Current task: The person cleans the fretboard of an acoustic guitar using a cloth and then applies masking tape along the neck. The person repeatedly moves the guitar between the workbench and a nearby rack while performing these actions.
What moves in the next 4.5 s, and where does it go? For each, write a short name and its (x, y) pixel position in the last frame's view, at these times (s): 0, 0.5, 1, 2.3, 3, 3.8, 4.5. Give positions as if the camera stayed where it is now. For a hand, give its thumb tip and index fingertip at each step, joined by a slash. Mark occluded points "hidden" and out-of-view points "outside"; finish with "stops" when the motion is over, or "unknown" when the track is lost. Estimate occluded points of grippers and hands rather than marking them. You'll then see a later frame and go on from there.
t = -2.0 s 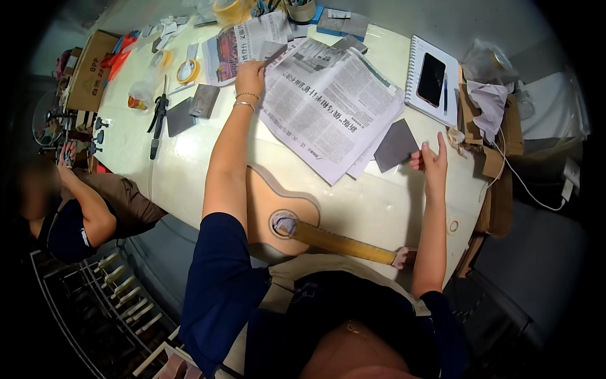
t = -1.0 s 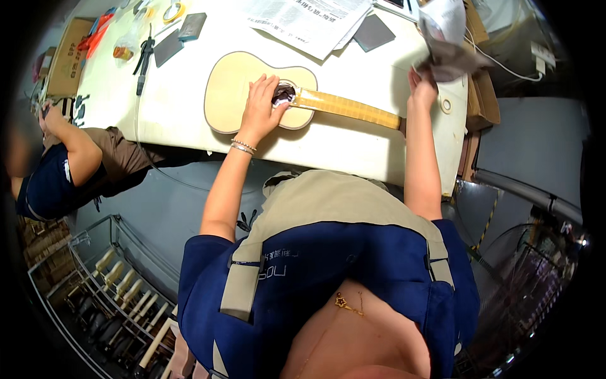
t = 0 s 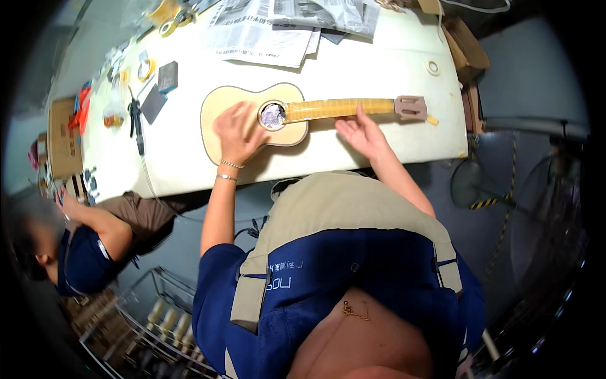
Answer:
small wooden guitar with fully taped fretboard: (282, 115) (367, 176) (431, 340) hidden hidden hidden hidden
small wooden guitar with fully taped fretboard: hidden hidden hidden (402, 370) (402, 218) (268, 115) (256, 116)
newspaper piece with colour photo: (322, 13) (322, 13) (322, 13) (322, 13) (322, 13) (334, 11) (348, 105)
crumpled newspaper wad: (273, 117) (348, 174) hidden hidden hidden hidden hidden
left hand: (262, 127)/(248, 103) (259, 161)/(270, 113) (387, 229)/(414, 211) (401, 245)/(413, 235) (320, 125)/(325, 112) (295, 13)/(287, 22) (337, 121)/(331, 92)
right hand: (358, 106)/(345, 111) (469, 205)/(468, 186) outside outside (490, 281)/(485, 259) (344, 109)/(347, 99) (340, 92)/(324, 97)

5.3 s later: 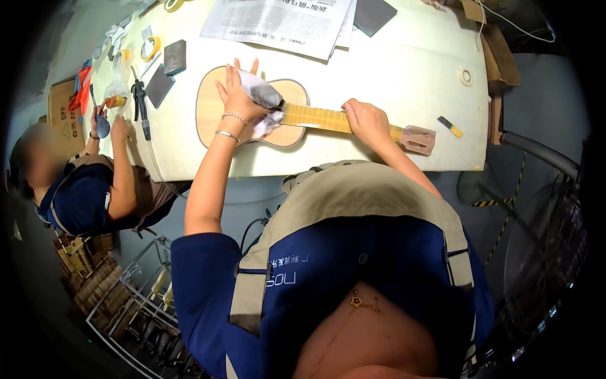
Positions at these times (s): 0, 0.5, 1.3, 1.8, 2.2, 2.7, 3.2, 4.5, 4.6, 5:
small wooden guitar with fully taped fretboard: (282, 114) (284, 113) (281, 113) (287, 108) (324, 137) (420, 334) (386, 370) hidden hidden hidden
small wooden guitar with blue fretboard inlay: hidden hidden hidden hidden hidden hidden hidden (412, 355) (429, 321) (348, 150)
newspaper piece with colour photo: (262, 99) (269, 108) (271, 111) (276, 107) (312, 136) hidden hidden hidden hidden hidden
left hand: (275, 105)/(256, 63) (270, 112)/(267, 63) (273, 131)/(271, 114) (243, 95)/(238, 87) (234, 119)/(214, 88) (370, 240)/(401, 228) (382, 269)/(398, 264) (394, 230)/(407, 219) (397, 206)/(405, 189) (249, 112)/(263, 103)
right hand: (347, 107)/(349, 110) (346, 107)/(350, 110) (350, 115)/(350, 113) (354, 134)/(346, 132) (437, 170)/(427, 145) (429, 366)/(428, 365) outside outside (457, 373)/(463, 365) (453, 187)/(434, 170)

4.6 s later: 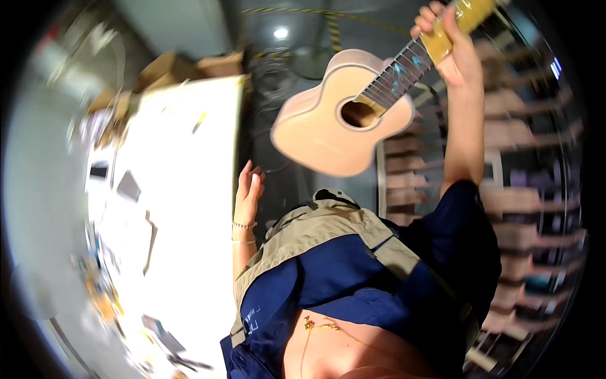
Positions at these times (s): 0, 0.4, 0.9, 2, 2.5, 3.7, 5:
small wooden guitar with blue fretboard inlay: (365, 107) (191, 229) (191, 276) (178, 279) (180, 308) (180, 308) (176, 298)
newspaper sheet with bold headline: (123, 253) (123, 253) (123, 253) (122, 241) (136, 243) (166, 297) (188, 281)
left hand: (253, 177)/(250, 165) (182, 292)/(184, 279) (162, 275)/(157, 277) (139, 235)/(145, 243) (131, 228)/(131, 207) (164, 284)/(158, 290) (188, 282)/(169, 278)
right hand: (444, 12)/(431, 9) (211, 129)/(204, 150) (194, 227)/(206, 238) (200, 217)/(189, 209) (145, 192)/(129, 172) (157, 203)/(156, 200) (182, 214)/(188, 212)

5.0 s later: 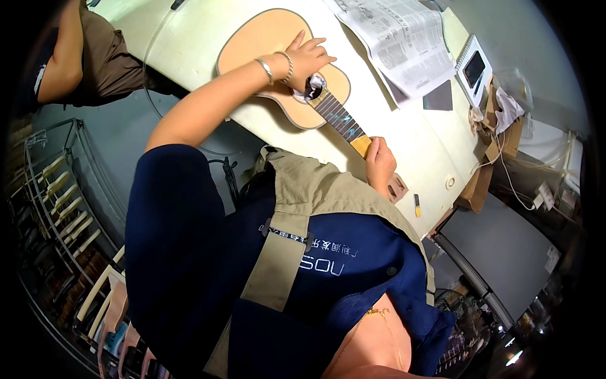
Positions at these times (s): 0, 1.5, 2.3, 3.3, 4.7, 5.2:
small wooden guitar with blue fretboard inlay: (315, 97) (307, 81) (308, 86) (307, 96) (303, 108) (304, 88)
newspaper sheet with bold headline: (312, 88) (304, 68) stops
wide yellow masking tape roll: hidden outside outside outside outside (362, 1)
left hand: (308, 77)/(330, 59) (382, 77)/(373, 57) outside outside outside (346, 5)/(351, 3)
right hand: (376, 141)/(371, 142) (349, 131)/(363, 120) (349, 137)/(363, 124) (354, 138)/(367, 135) (356, 139)/(369, 138) (364, 119)/(374, 121)

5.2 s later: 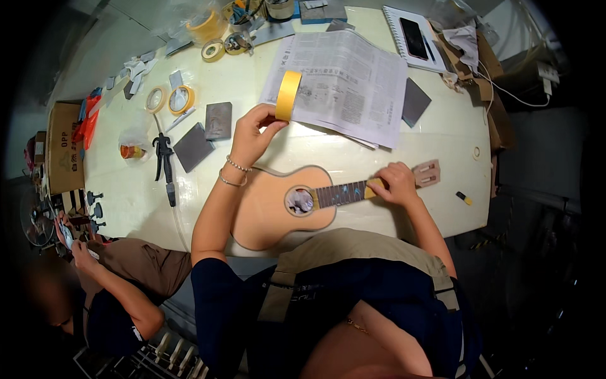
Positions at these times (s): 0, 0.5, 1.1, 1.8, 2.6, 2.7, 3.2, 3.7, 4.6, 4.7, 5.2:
wide yellow masking tape roll: (288, 96) (387, 171) (417, 193) (402, 194) (444, 183) (427, 175) (416, 171) (415, 172) (401, 171) (394, 166) (383, 161)
left hand: (281, 122)/(283, 116) (373, 204)/(379, 196) (410, 224)/(404, 225) (394, 222)/(390, 217) (332, 205)/(328, 209) (314, 201)/(308, 202) (306, 195)/(285, 183) (305, 194)/(278, 182) (389, 205)/(383, 178) (386, 217)/(390, 200) (447, 220)/(456, 205)
right hand: (371, 185)/(380, 178) (394, 212)/(394, 189) (414, 229)/(425, 214) (405, 224)/(410, 205) (425, 175)/(452, 153) (404, 177)/(432, 150) (393, 171)/(411, 144) (391, 171)/(406, 145) (382, 173)/(383, 153) (378, 177)/(382, 152) (377, 185)/(370, 158)

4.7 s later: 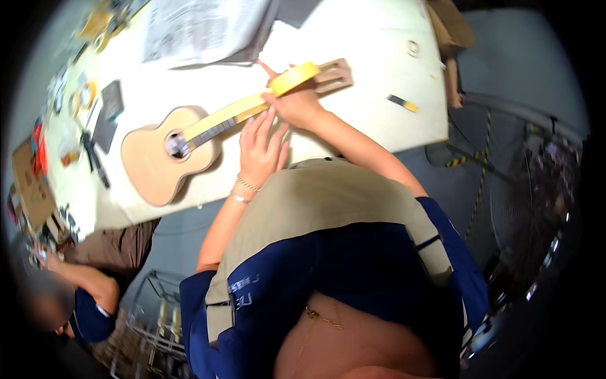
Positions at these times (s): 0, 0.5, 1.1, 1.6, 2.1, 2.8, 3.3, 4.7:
wide yellow masking tape roll: (294, 79) (281, 77) (288, 72) (294, 70) (296, 74) (317, 105) (325, 73) (313, 80)
small blade with yellow taped handle: (403, 102) (403, 102) (345, 110) (289, 122) (265, 105) (282, 141) stops
left hand: (286, 139)/(283, 119) (387, 133)/(398, 114) (309, 144)/(305, 136) (279, 132)/(277, 131) (271, 111)/(255, 91) (276, 124)/(271, 112) (211, 146)/(210, 146) (189, 136)/(179, 132)
right hand: (265, 95)/(260, 66) (255, 105)/(249, 77) (262, 102)/(255, 73) (271, 90)/(258, 72) (270, 95)/(258, 75) (289, 121)/(277, 96) (356, 73)/(337, 54) (280, 89)/(296, 45)

